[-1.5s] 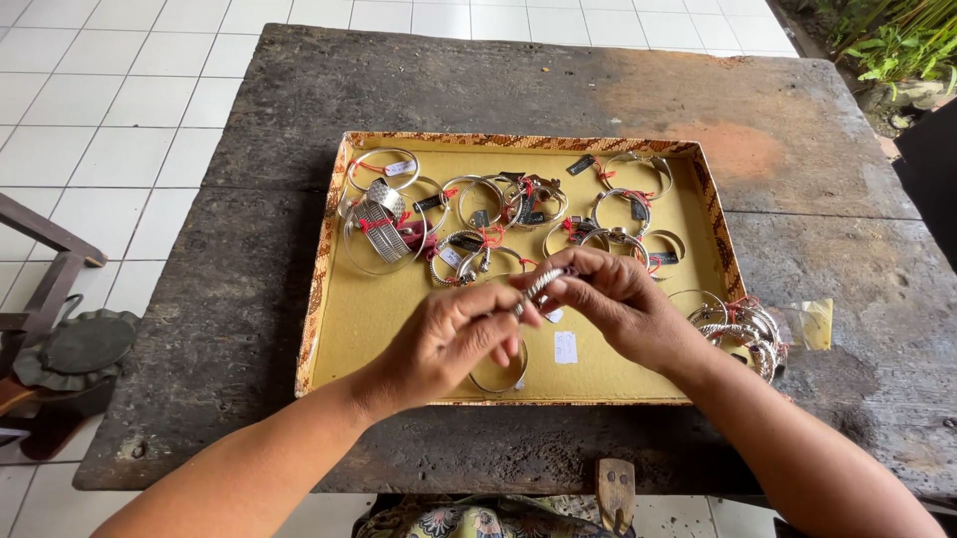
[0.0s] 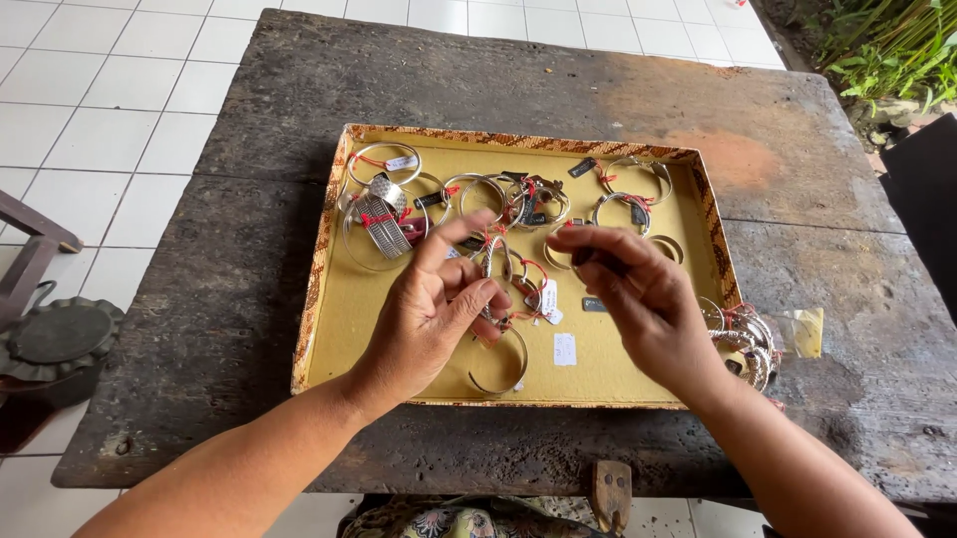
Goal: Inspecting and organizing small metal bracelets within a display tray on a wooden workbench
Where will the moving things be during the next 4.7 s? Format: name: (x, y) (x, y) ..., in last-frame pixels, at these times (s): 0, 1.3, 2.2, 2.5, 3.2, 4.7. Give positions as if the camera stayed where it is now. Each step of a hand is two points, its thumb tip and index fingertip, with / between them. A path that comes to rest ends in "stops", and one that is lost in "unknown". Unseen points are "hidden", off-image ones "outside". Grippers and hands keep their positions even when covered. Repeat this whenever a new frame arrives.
twisted silver cuff bracelet: (498, 276) (484, 236) (552, 321) (543, 301) (527, 280) (530, 271)
small maroon polishing cloth: (585, 259) (579, 274) (548, 290) (557, 284) (577, 249) (561, 271)
left hand: (491, 282)/(490, 222) (459, 259)/(467, 194) (547, 360)/(559, 294) (522, 327)/(537, 299) (505, 314)/(516, 314) (502, 304)/(509, 301)
right hand: (581, 266)/(558, 233) (605, 274)/(605, 251) (560, 309)/(566, 313) (570, 299)/(579, 304) (605, 267)/(618, 263) (582, 277)/(590, 271)

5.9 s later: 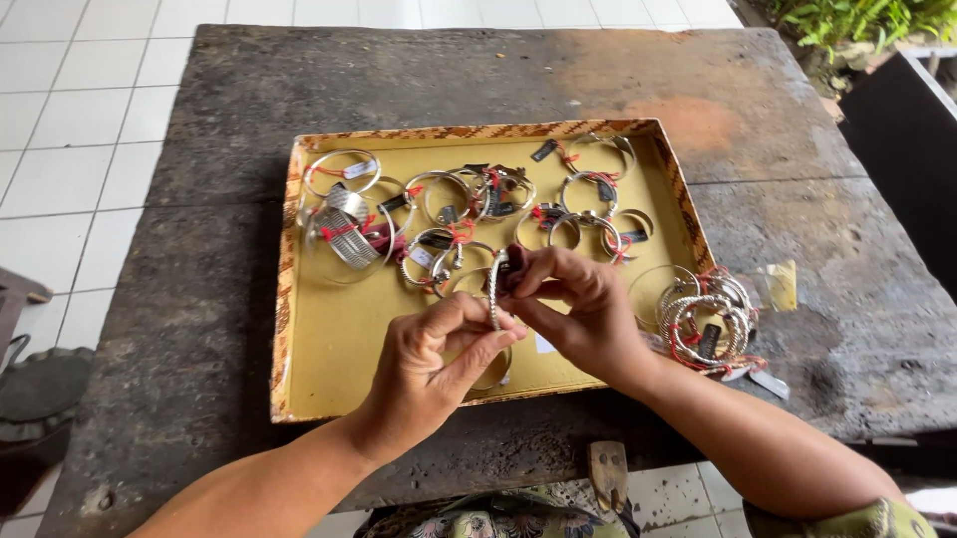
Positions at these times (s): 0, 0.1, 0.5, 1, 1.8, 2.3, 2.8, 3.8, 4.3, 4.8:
twisted silver cuff bracelet: (496, 291) (502, 296) (499, 274) (510, 287) (514, 296) (519, 331) (499, 302) (513, 284) (494, 311) (501, 301)
small maroon polishing cloth: (514, 269) (525, 260) (544, 252) (531, 249) (538, 288) (540, 312) (530, 290) (518, 273) (520, 282) (521, 292)
left hand: (513, 341)/(508, 337) (513, 345)/(514, 340) (480, 295)/(492, 289) (493, 305)/(504, 299) (482, 294)/(511, 289) (501, 319)/(517, 327) (479, 291)/(507, 309) (489, 307)/(495, 331) (501, 311)/(501, 347) (477, 288)/(499, 311)
right hand: (505, 304)/(527, 302) (516, 292)/(533, 299) (547, 258)/(568, 247) (524, 285)/(538, 277) (551, 264)/(529, 279) (536, 308)/(512, 293) (524, 285)/(508, 256) (519, 275)/(503, 259) (515, 309)/(481, 297) (515, 285)/(514, 279)

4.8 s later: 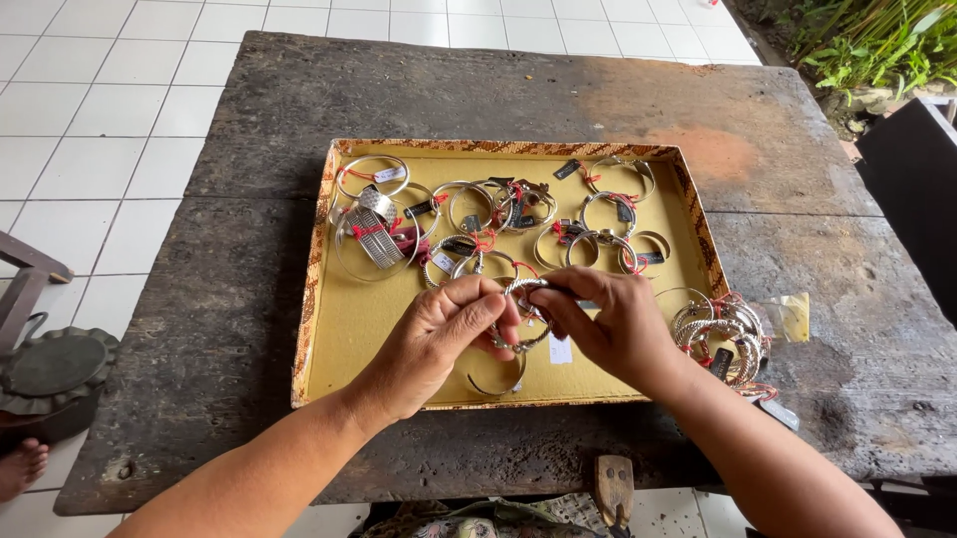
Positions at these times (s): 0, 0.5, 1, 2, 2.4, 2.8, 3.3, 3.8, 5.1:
twisted silver cuff bracelet: (522, 311) (522, 310) (527, 304) (519, 299) (490, 280) (509, 294) (519, 305) (530, 319) (532, 346)
small maroon polishing cloth: (541, 303) (536, 300) (549, 285) (553, 290) (572, 261) (557, 271) (545, 263) (543, 302) hidden
left hand: (501, 295)/(519, 320) (512, 310)/(522, 332) (506, 301)/(524, 313) (491, 289)/(515, 299) (460, 254)/(462, 217) (504, 292)/(510, 282) (524, 307)/(528, 309) (502, 296)/(509, 313) (528, 335)/(533, 339)
right hand: (535, 297)/(534, 291) (539, 300)/(525, 283) (548, 284)/(542, 280) (545, 283)/(532, 299) (563, 263)/(552, 256) (554, 266)/(536, 259) (540, 295)/(506, 259) (550, 284)/(523, 297) (532, 339)/(510, 311)

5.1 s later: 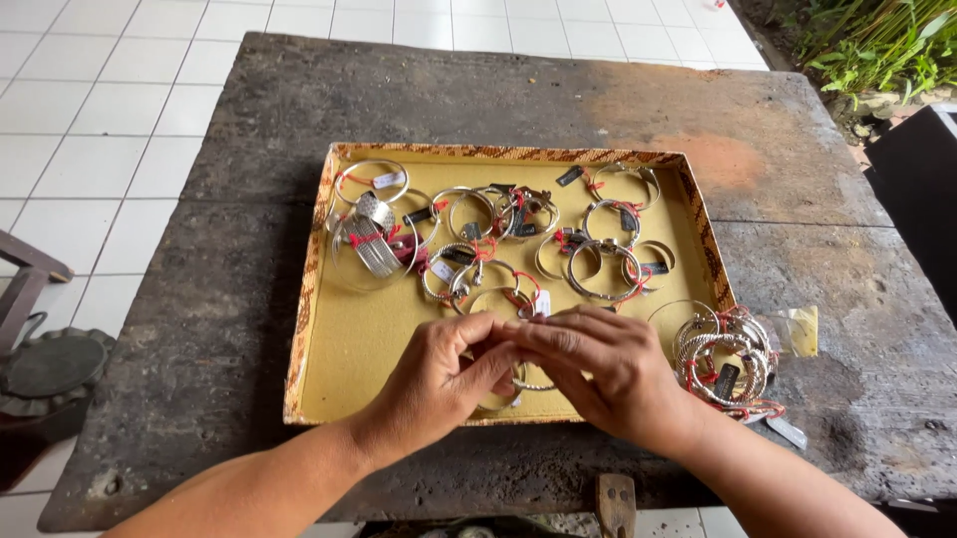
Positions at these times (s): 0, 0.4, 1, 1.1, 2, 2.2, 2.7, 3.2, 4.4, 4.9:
twisted silver cuff bracelet: (531, 363) (526, 356) (528, 332) (528, 332) (531, 331) (531, 351) (539, 330) (520, 348) (525, 309) (520, 298)
small maroon polishing cloth: hidden hidden (568, 287) (562, 286) (549, 307) (554, 310) (567, 318) hidden (546, 304) (585, 260)
left hand: (526, 353)/(532, 355) (528, 357)/(522, 365) (498, 313)/(513, 314) (497, 311)/(511, 312) (511, 326)/(527, 343) (535, 370)/(541, 391) (518, 355)/(529, 387) (523, 363)/(520, 389) (493, 304)/(508, 304) (490, 293)/(508, 284)
right hand: (530, 356)/(508, 328) (536, 370)/(527, 325) (584, 274)/(558, 258) (571, 285)/(548, 258) (541, 309)/(526, 281) (536, 329)/(520, 298) (549, 316)/(534, 294) (535, 320)/(520, 307) (547, 290)/(526, 270) (611, 236)/(578, 210)

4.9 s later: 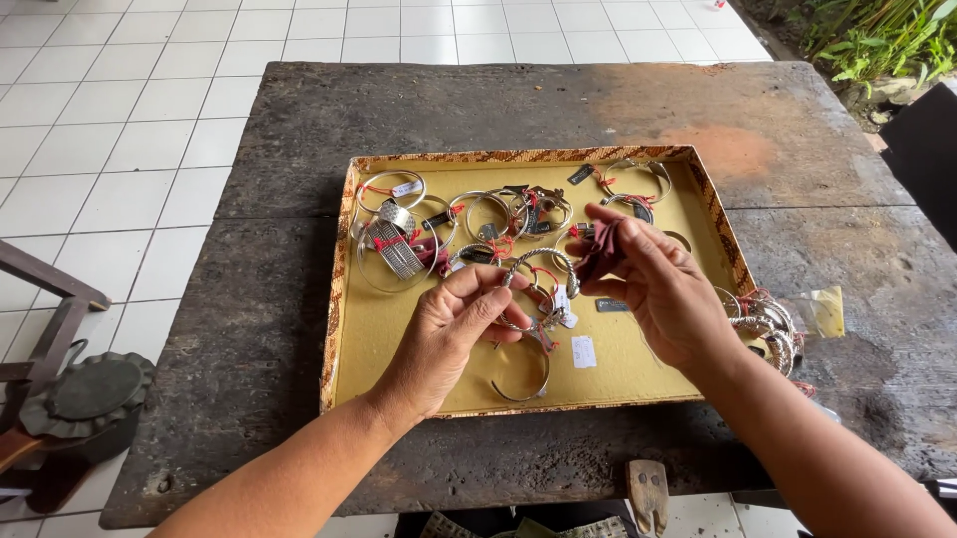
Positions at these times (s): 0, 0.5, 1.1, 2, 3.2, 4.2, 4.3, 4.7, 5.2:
twisted silver cuff bracelet: (538, 290) (557, 304) (556, 339) (543, 294) (550, 301) (568, 320) (559, 312) (561, 302) (538, 306)
small maroon polishing cloth: (600, 251) (576, 284) (572, 304) (588, 251) (588, 272) (558, 290) (548, 287) (558, 282) (538, 275)
left hand: (509, 286)/(526, 279) (545, 325)/(552, 309) (551, 349)/(558, 347) (530, 318)/(531, 317) (541, 348)/(534, 339) (573, 372)/(555, 365) (564, 360)/(546, 355) (558, 354)/(546, 358) (535, 311)/(545, 314)
right hand: (623, 225)/(590, 204) (565, 304)/(562, 241) (564, 309)/(554, 272) (617, 232)/(581, 219) (601, 275)/(578, 249) (568, 300)/(587, 305) (557, 305)/(573, 317) (569, 295)/(584, 289) (550, 297)/(530, 294)

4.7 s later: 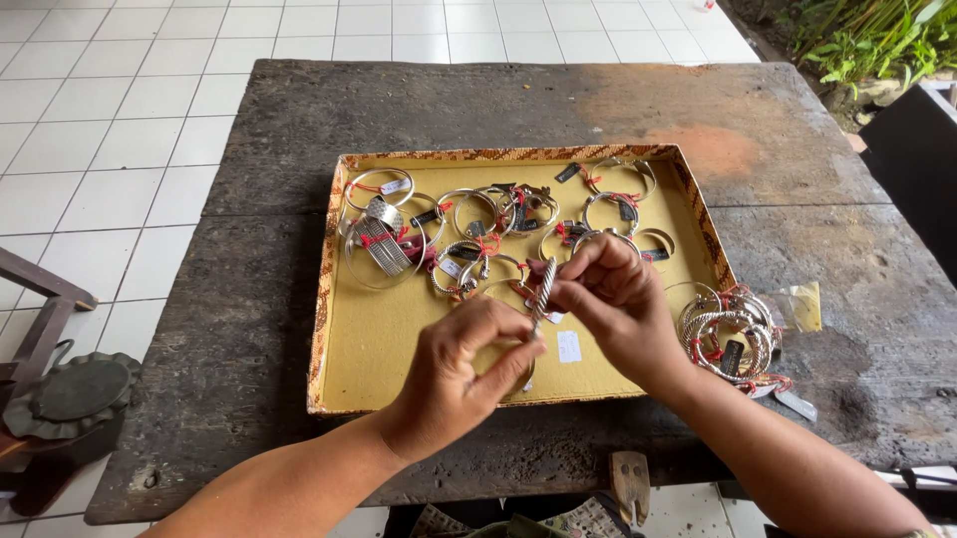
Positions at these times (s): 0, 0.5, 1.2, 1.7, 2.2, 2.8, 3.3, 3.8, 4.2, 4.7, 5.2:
twisted silver cuff bracelet: (544, 296) (521, 300) (505, 311) (512, 311) (519, 311) (520, 313) (522, 281) (526, 280) (526, 315) (517, 282) (513, 266)
small maroon polishing cloth: (541, 276) (521, 269) hidden hidden hidden hidden (540, 271) (545, 267) (549, 281) (550, 288) (553, 278)
left hand: (541, 347)/(528, 350) (518, 304)/(528, 308) (506, 312)/(496, 324) (500, 317)/(480, 335) (519, 334)/(503, 346) (521, 331)/(508, 343) (487, 284)/(501, 283) (502, 292)/(509, 286) (519, 310)/(527, 313) (479, 275)/(495, 265) (486, 272)/(493, 258)
right hand: (553, 289)/(567, 283) (533, 291)/(513, 288) (530, 313)/(486, 273) (516, 312)/(497, 275) (521, 291)/(515, 271) (521, 300)/(510, 276) (528, 276)/(515, 281) (533, 276)/(524, 265) (546, 290)/(515, 274) (544, 262)/(534, 297) (571, 240)/(533, 279)

